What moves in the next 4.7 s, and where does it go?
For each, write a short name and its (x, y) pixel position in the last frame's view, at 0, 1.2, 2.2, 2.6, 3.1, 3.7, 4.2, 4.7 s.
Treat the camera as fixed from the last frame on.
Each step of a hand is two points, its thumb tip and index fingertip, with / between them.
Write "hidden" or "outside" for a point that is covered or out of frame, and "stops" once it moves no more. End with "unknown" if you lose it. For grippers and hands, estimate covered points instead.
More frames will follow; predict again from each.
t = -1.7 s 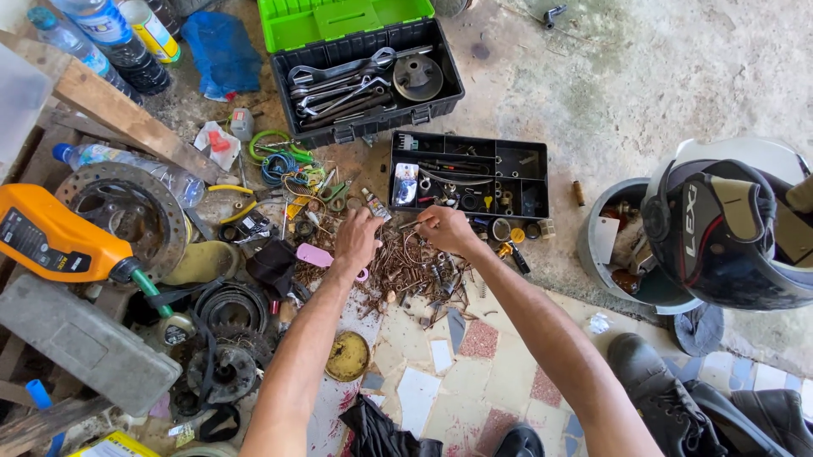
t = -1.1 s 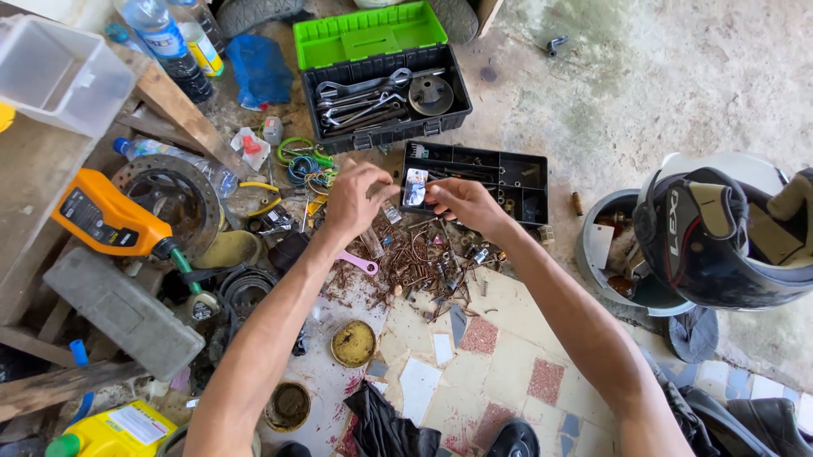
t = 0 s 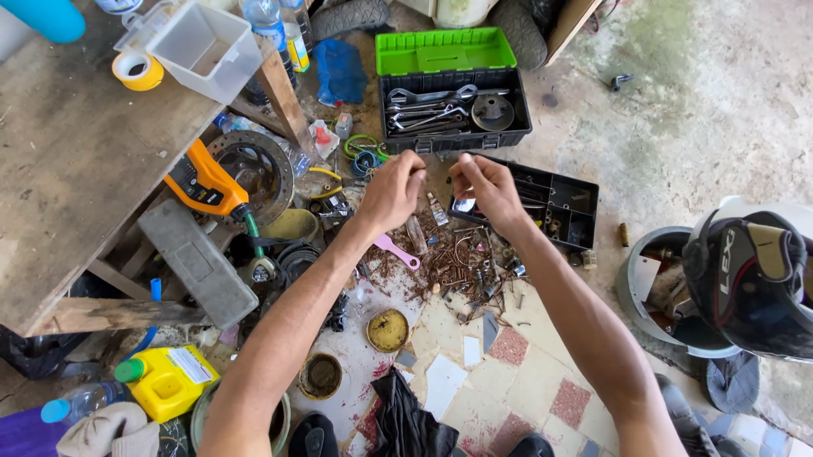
long rusty nail: (433, 166) (387, 215) (474, 203) (526, 196) hidden hidden hidden hidden
small folded piece of sandpaper: (417, 235) (428, 231) (556, 179) (588, 153) (492, 207) (536, 154) (472, 206) (488, 166)
left hand: (422, 174)/(421, 171) (384, 197)/(393, 186) (543, 191)/(567, 185) (496, 206)/(516, 197) (493, 209)/(512, 187) (469, 224)/(485, 207) (467, 221)/(469, 203) (474, 252)/(489, 221)
right hand: (465, 159)/(453, 177) (427, 240)/(428, 235) (559, 187)/(571, 167) (595, 153)/(594, 146) (497, 208)/(498, 185) (542, 149)/(546, 143) (477, 212)/(478, 185) (495, 163)/(499, 150)

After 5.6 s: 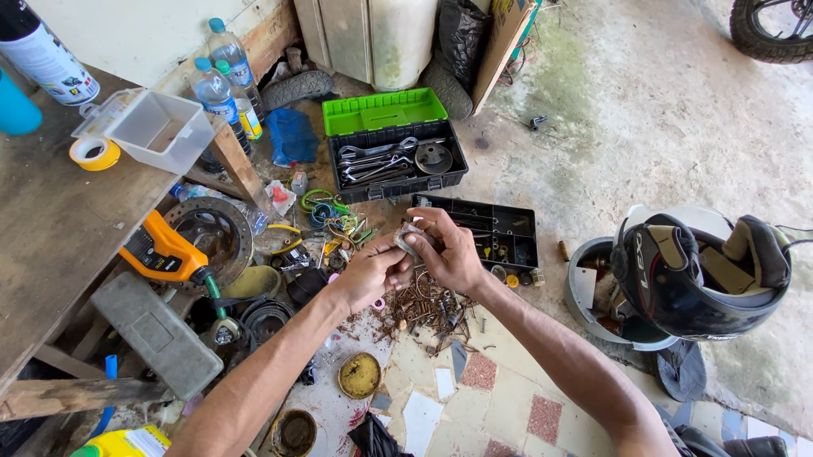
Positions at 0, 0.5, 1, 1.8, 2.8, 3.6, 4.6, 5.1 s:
long rusty nail: hidden hidden (428, 224) (426, 211) (411, 220) (407, 211) (322, 246) (302, 253)
small folded piece of sandpaper: (409, 236) (457, 188) (455, 209) (469, 202) (424, 228) (453, 200) (367, 251) hidden
left hand: (405, 248)/(412, 249) (407, 244)/(426, 233) (427, 230)/(431, 231) (411, 217)/(409, 210) (403, 216)/(408, 196) (392, 208)/(386, 231) (326, 262)/(330, 261) (301, 263)/(304, 261)
right hand: (410, 238)/(412, 208) (460, 183)/(459, 177) (435, 214)/(433, 217) (446, 210)/(442, 209) (410, 239)/(406, 242) (432, 204)/(432, 219) (370, 260)/(373, 260) (328, 271)/(331, 257)

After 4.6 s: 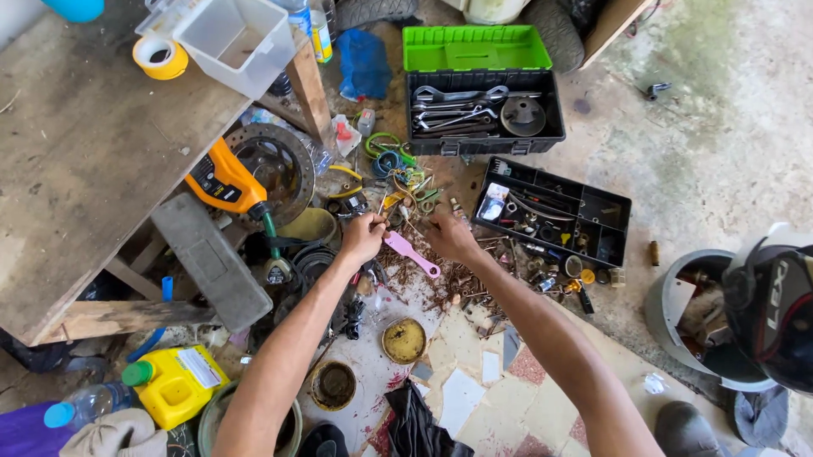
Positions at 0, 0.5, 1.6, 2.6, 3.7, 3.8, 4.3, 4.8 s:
long rusty nail: (381, 207) (358, 209) (463, 136) hidden (594, 213) (570, 212) hidden hidden
small black rag: (363, 237) (363, 237) (482, 180) (641, 210) (670, 165) (681, 170) (522, 206) (529, 184)
left hand: (383, 225)/(386, 224) (356, 220)/(359, 218) (457, 163)/(459, 158) (620, 210)/(630, 200) (573, 223)/(574, 245) (560, 228)/(563, 233) (520, 214)/(522, 213) (521, 202)/(521, 188)
right hand: (430, 231)/(432, 232) (383, 234)/(387, 219) (500, 164)/(500, 167) (659, 198)/(651, 182) (737, 155)/(710, 138) (766, 162)/(741, 139) (549, 205)/(534, 183) (553, 169)/(535, 170)

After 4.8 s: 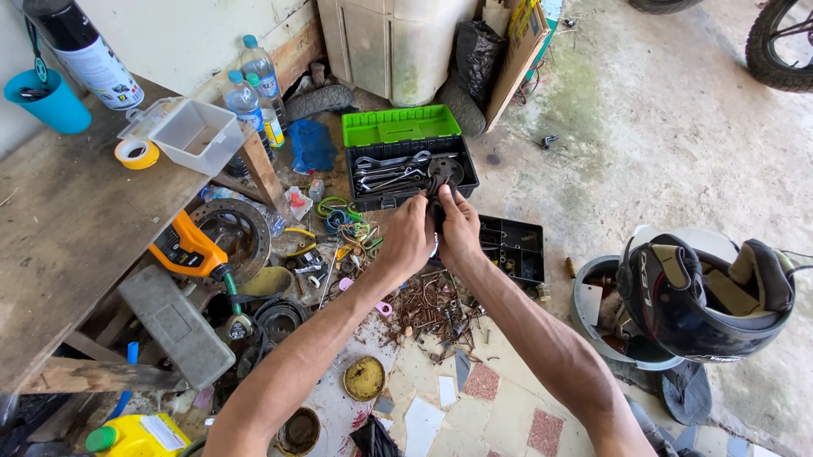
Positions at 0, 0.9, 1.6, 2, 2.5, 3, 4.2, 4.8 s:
long rusty nail: hidden (390, 193) (313, 253) (300, 269) (335, 227) (360, 216) (226, 95) (206, 108)
small black rag: (436, 203) (427, 205) (348, 287) (351, 303) stops
left hand: (429, 216)/(427, 206) (388, 212)/(385, 212) (309, 262)/(312, 259) (291, 274)/(298, 260) (319, 237)/(316, 223) (334, 232)/(326, 206) (192, 95)/(183, 83) (180, 108)/(174, 102)
right hand: (447, 187)/(434, 190) (447, 179)/(419, 179) (331, 273)/(332, 274) (311, 257)/(308, 263) (349, 216)/(343, 218) (381, 215)/(374, 214) (250, 81)/(247, 93) (218, 93)/(224, 100)

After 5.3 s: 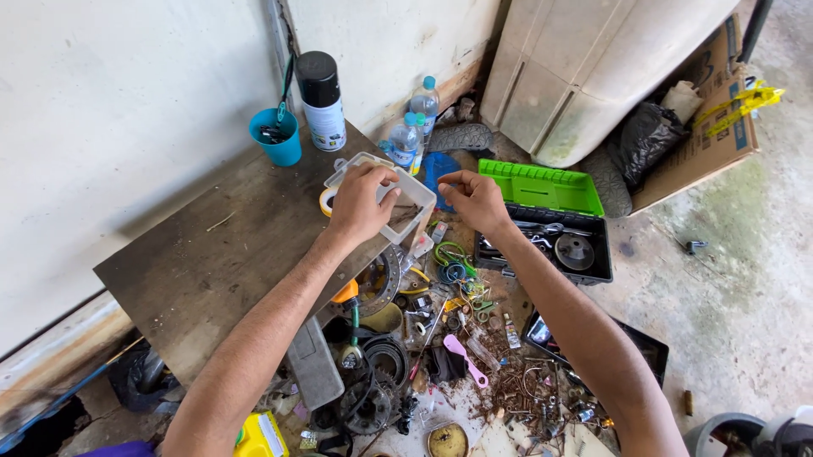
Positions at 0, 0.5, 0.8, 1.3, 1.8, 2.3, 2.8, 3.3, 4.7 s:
small black rag: (445, 363) (445, 363) (445, 363) (445, 363) (445, 363) (445, 363) (480, 328) (460, 331) (411, 363)
left hand: (396, 193)/(393, 181) (452, 232)/(451, 221) (496, 279)/(496, 268) (516, 333)/(515, 322) (473, 350)/(469, 343) (443, 374)/(446, 360) (490, 357)/(485, 347) (484, 343)/(468, 341) (527, 385)/(528, 375)
right hand: (441, 190)/(442, 183) (501, 228)/(502, 216) (545, 270)/(546, 256) (564, 336)/(567, 320) (510, 363)/(512, 354) (501, 369)/(501, 363) (499, 349)/(494, 326) (481, 334)/(468, 342) (587, 405)/(586, 395)

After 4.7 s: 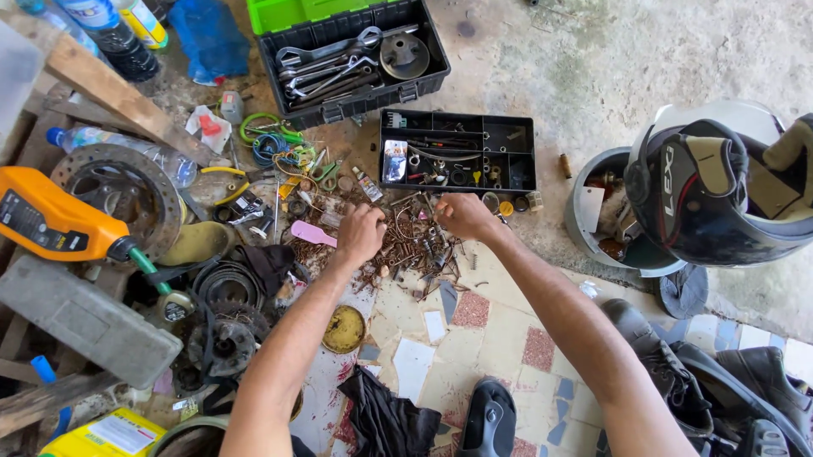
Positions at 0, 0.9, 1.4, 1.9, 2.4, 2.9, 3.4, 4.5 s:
small folded piece of sandpaper: (348, 225) (348, 225) (348, 225) (348, 225) (348, 225) (348, 225) (338, 199) (485, 109)
rusty nail: hidden (425, 222) (396, 197) (382, 203) (309, 185) (289, 218) (299, 219) (445, 191)
left hand: (384, 228)/(382, 218) (388, 223)/(387, 218) (392, 206)/(386, 199) (387, 214)/(378, 196) (309, 198)/(311, 194) (281, 219)/(285, 209) (282, 201)/(287, 190) (424, 180)/(430, 171)
right hand: (439, 217)/(439, 208) (429, 228)/(428, 222) (407, 209)/(403, 197) (411, 199)/(397, 197) (339, 206)/(343, 213) (340, 232)/(342, 219) (346, 216)/(352, 208) (510, 130)/(513, 112)

